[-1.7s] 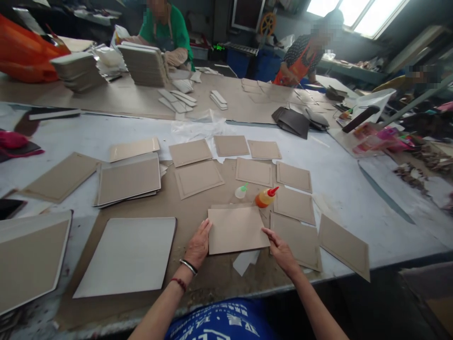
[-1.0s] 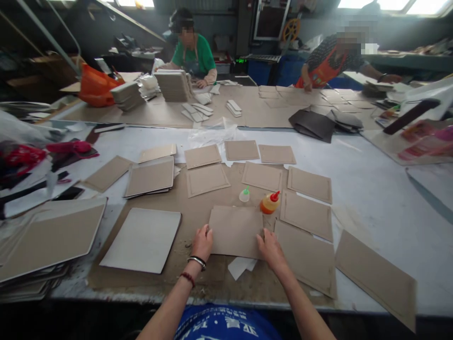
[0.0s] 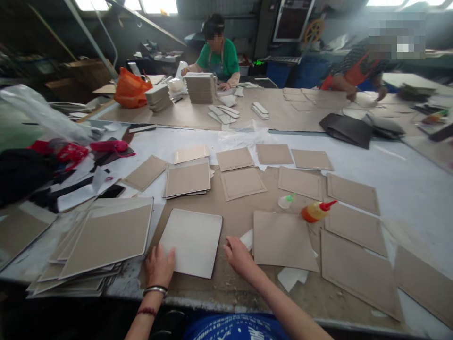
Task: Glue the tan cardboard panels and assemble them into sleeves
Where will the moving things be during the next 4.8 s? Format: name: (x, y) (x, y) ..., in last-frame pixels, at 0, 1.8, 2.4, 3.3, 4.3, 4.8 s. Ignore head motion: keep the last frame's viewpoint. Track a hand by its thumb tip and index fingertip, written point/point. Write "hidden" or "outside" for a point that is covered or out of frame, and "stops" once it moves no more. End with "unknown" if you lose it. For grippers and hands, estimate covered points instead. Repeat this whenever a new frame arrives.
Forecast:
light grey dark-edged sheet: (190, 242) (210, 236) stops
tan panel with glue lines: (243, 182) (240, 182) (241, 184) (254, 219) (266, 208) (266, 233)
left hand: (170, 248)/(159, 245) (222, 193)/(222, 192) (215, 198)/(212, 195) (213, 221)/(219, 216) (252, 225)/(247, 222) (248, 234)/(247, 228)
right hand: (226, 247)/(223, 243) (264, 185)/(262, 185) (273, 192)/(272, 192) (287, 253)/(288, 252) (321, 238)/(317, 240) (307, 213)/(315, 206)

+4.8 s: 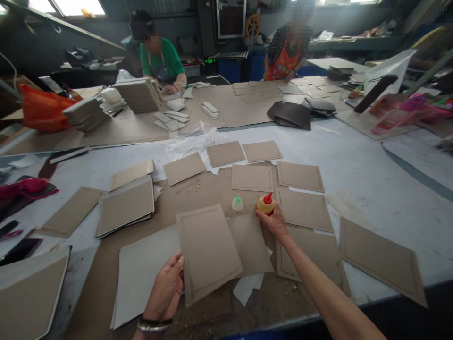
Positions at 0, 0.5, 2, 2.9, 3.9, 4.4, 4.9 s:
tan panel with glue lines: (208, 251) (210, 256) (223, 255) (223, 252) (226, 250) (224, 249) (222, 249)
amber glue bottle with red nozzle: (265, 206) (279, 237) (271, 296) (272, 281) (269, 283) (266, 239) (262, 230)
left hand: (188, 259)/(188, 250) (188, 260)/(189, 251) (191, 256)/(191, 251) (199, 266)/(197, 271) (201, 273)/(203, 279) stops
right hand: (258, 211)/(267, 200) (273, 245)/(276, 232) (283, 302)/(273, 277) (283, 284)/(272, 270) (277, 285)/(274, 266) (267, 249)/(270, 233) (265, 236)/(265, 223)

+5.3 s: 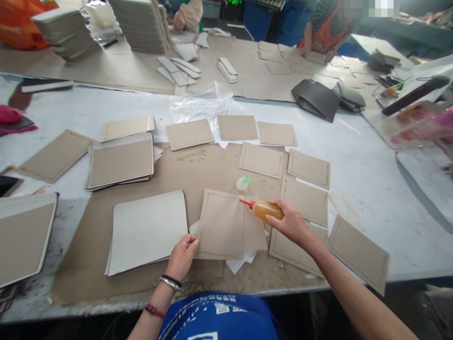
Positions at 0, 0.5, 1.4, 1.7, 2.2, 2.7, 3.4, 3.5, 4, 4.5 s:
tan panel with glue lines: (221, 224) (220, 223) (219, 223) (220, 224) (220, 223) (219, 223) (219, 223) (219, 223) (217, 222) (191, 218)
amber glue bottle with red nozzle: (267, 212) (266, 213) (266, 217) (266, 220) (264, 219) (265, 237) (268, 275) (267, 278) (286, 232) (274, 181)
left hand: (199, 240)/(198, 245) (198, 238)/(197, 242) (198, 239)/(196, 242) (198, 239)/(196, 242) (198, 239)/(196, 243) (198, 239)/(196, 242) (198, 239)/(195, 242) (198, 239)/(195, 242) (193, 242)/(191, 241) (174, 250)/(170, 250)
right hand: (270, 217)/(268, 206) (270, 219)/(268, 209) (271, 223)/(267, 212) (270, 224)/(266, 213) (269, 225)/(265, 215) (270, 243)/(264, 232) (272, 282)/(266, 267) (273, 285)/(267, 268) (292, 242)/(284, 223) (267, 186)/(283, 182)

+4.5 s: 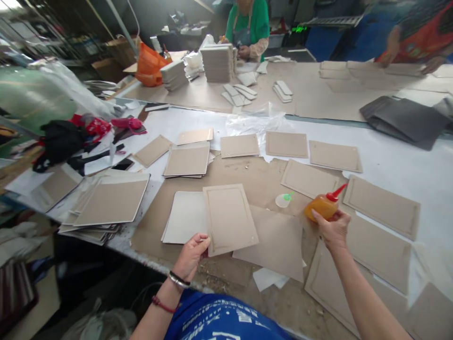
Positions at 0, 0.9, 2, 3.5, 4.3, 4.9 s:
tan panel with glue lines: (229, 218) (216, 229) (205, 210) (195, 220) stops
left hand: (213, 239)/(208, 239) (193, 244)/(194, 245) (161, 227)/(166, 216) (166, 235)/(169, 235) (166, 234)/(166, 237) (167, 235)/(165, 239)
right hand: (312, 211)/(334, 211) (251, 262)/(244, 253) (222, 242)/(230, 245) (219, 230)/(222, 236) (221, 230)/(223, 235) (223, 231)/(222, 234)

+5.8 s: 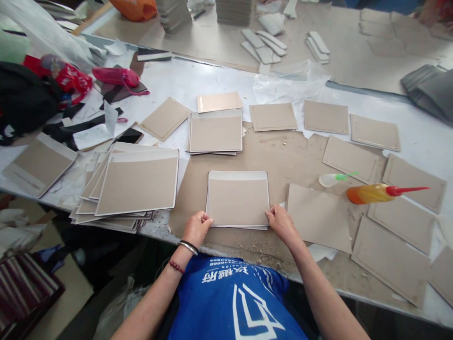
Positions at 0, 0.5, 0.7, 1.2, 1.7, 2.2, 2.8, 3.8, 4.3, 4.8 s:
tan panel with glue lines: (238, 202) (237, 202) (236, 202) (238, 203) (239, 202) (236, 202) (238, 202) (235, 203) (238, 203) (214, 159)
left hand: (212, 220)/(210, 224) (212, 220)/(209, 225) (212, 220)/(209, 225) (211, 220)/(209, 223) (211, 220)/(207, 222) (211, 221)/(211, 216) (209, 220)/(210, 215) (214, 223)/(213, 211) stops
right hand: (268, 212)/(270, 215) (268, 211)/(270, 216) (268, 212)/(270, 216) (268, 212)/(270, 216) (267, 212)/(270, 216) (268, 212)/(270, 216) (268, 212)/(270, 216) (268, 212)/(269, 216) (269, 211)/(269, 215) (243, 201)/(246, 187)

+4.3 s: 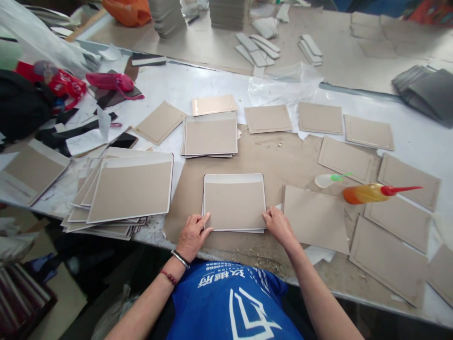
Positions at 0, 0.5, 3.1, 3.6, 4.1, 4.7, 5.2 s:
tan panel with glue lines: (234, 206) (208, 159) stops
tan panel with glue lines: (268, 119) (268, 119) (268, 119) (263, 120) (260, 118) (287, 113) (276, 151)
right hand: (265, 213)/(266, 218) (238, 204)/(242, 190) (285, 125)/(291, 125) (274, 128)/(291, 126) (278, 119)/(279, 123) (316, 120)/(311, 125) (322, 161)/(317, 171)

